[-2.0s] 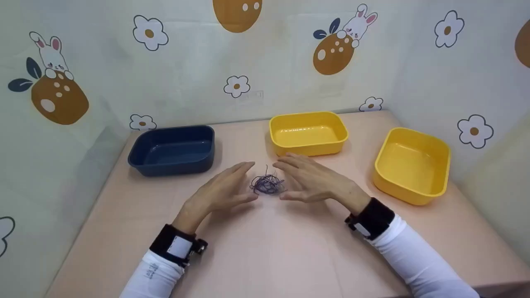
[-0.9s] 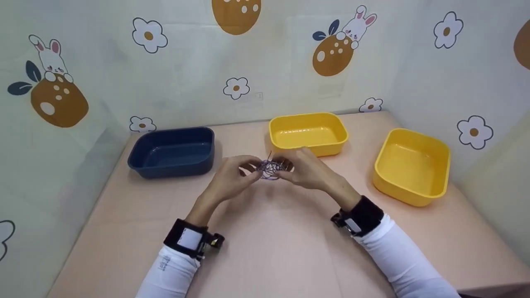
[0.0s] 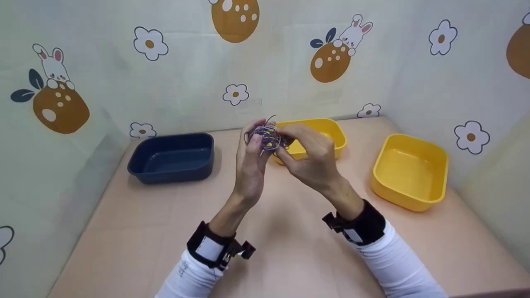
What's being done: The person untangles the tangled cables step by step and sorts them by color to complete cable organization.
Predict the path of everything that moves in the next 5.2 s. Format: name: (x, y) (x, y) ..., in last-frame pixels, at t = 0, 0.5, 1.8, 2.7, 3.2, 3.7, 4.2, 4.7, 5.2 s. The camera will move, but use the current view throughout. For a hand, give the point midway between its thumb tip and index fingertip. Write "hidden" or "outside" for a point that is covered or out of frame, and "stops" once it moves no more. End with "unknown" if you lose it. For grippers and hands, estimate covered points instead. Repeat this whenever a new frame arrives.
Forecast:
tangled bundle of cables: (266, 138) (254, 140) (255, 149) (243, 149) (242, 144) (256, 151) (255, 153) (249, 153) (235, 146)
purple cable: hidden hidden (272, 142) (289, 127) (280, 140) (277, 142) (286, 137) (298, 127) (312, 120)
left hand: (259, 130) (260, 131) (262, 144) (252, 143) (250, 138) (266, 146) (265, 148) (259, 148) (242, 139)
right hand: (273, 140) (268, 151) (286, 135) (318, 113) (301, 121) (276, 141) (291, 134) (308, 124) (315, 125)

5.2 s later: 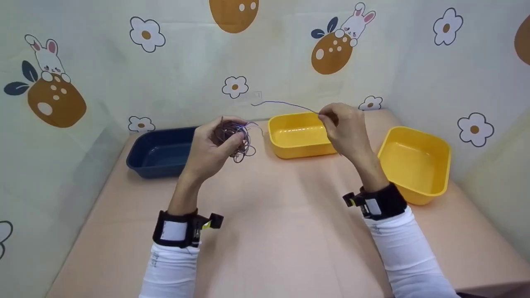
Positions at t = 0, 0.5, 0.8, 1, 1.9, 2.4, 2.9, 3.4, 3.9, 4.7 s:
tangled bundle of cables: (234, 139) (235, 139) (236, 141) (238, 141) (245, 144) (249, 145) (255, 147) (260, 151) (259, 149) (252, 146)
purple cable: (313, 111) (358, 123) (402, 119) (426, 132) (419, 161) (418, 167) stops
left hand: (242, 132) (242, 132) (243, 133) (245, 134) (253, 138) (258, 139) (263, 141) (268, 149) (268, 147) (262, 144)
right hand: (316, 118) (353, 123) (393, 130) (417, 141) (427, 172) (383, 153) (298, 138) (265, 142) (277, 140) (294, 128)

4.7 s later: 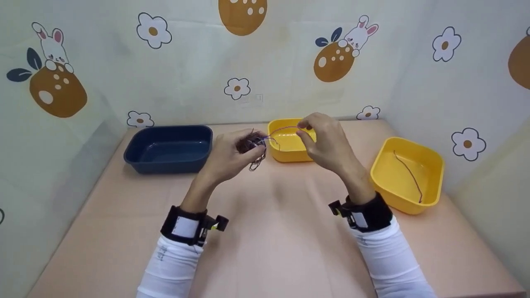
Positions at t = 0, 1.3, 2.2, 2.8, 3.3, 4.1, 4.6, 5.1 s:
tangled bundle of cables: (253, 147) (252, 146) (256, 146) (247, 142) (236, 133) (236, 133) (242, 137) (246, 139)
purple cable: (286, 128) (285, 135) (290, 156) (295, 131) (297, 136) (384, 127) (415, 167) (406, 167)
left hand: (263, 145) (260, 146) (262, 143) (251, 138) (239, 128) (238, 128) (243, 132) (249, 135)
right hand: (295, 132) (295, 134) (272, 149) (293, 134) (294, 142) (377, 133) (410, 165) (395, 158)

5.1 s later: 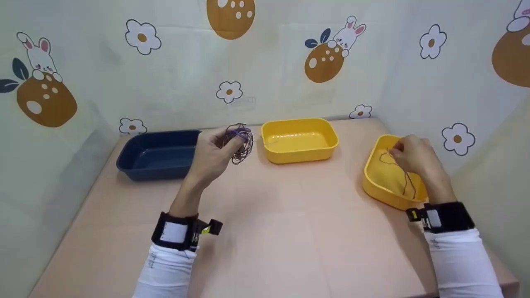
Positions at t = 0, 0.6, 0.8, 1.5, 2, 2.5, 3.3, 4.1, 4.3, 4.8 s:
tangled bundle of cables: (238, 142) (245, 145) (249, 150) (251, 154) (248, 149) (245, 148) (246, 167) (218, 148) (220, 153) (222, 155)
purple cable: hidden hidden hidden hidden (268, 133) (272, 130) (274, 137) (284, 148) (288, 149) (363, 128)
left hand: (241, 138) (249, 141) (253, 145) (257, 150) (251, 145) (249, 143) (251, 168) (222, 146) (224, 151) (226, 154)
right hand: (387, 155) (286, 138) (266, 140) (263, 150) (270, 139) (274, 135) (280, 134) (294, 153) (299, 157) (362, 143)

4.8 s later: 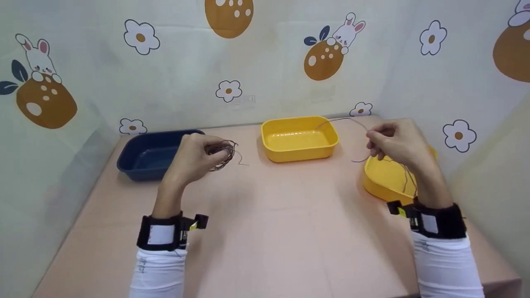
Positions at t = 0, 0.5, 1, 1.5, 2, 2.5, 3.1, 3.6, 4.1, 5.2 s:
tangled bundle of cables: (222, 154) (227, 155) (234, 157) (239, 155) (238, 145) (244, 150) (245, 161) (240, 164) (232, 161) (216, 148)
purple cable: (363, 126) (425, 148) (409, 175) (402, 187) stops
thin white cable: hidden hidden hidden hidden hidden hidden (270, 136) (284, 122) (290, 118) (315, 104)
left hand: (226, 153) (232, 154) (240, 156) (246, 151) (241, 139) (248, 143) (253, 159) (251, 162) (241, 160) (224, 143)
right hand: (363, 140) (418, 158) (399, 160) (323, 144) (262, 142) (256, 144) (274, 130) (294, 116) (303, 113) (328, 114)

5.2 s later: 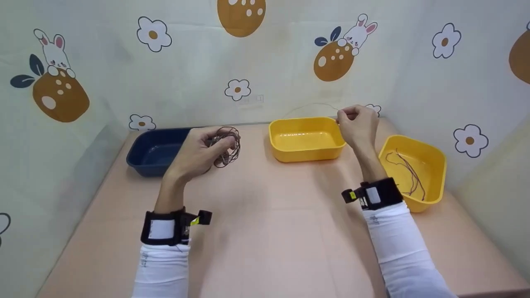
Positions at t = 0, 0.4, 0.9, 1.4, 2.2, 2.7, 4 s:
tangled bundle of cables: (225, 146) (226, 144) (230, 147) (232, 146) (245, 140) (249, 140) (238, 143)
thin white cable: (325, 104) (323, 110) (312, 130) (305, 138) hidden hidden hidden
left hand: (233, 141) (235, 138) (238, 142) (241, 141) (251, 132) (256, 132) (249, 139)
right hand: (337, 115) (333, 118) (320, 125) (317, 131) (269, 142) (259, 150) (274, 139)

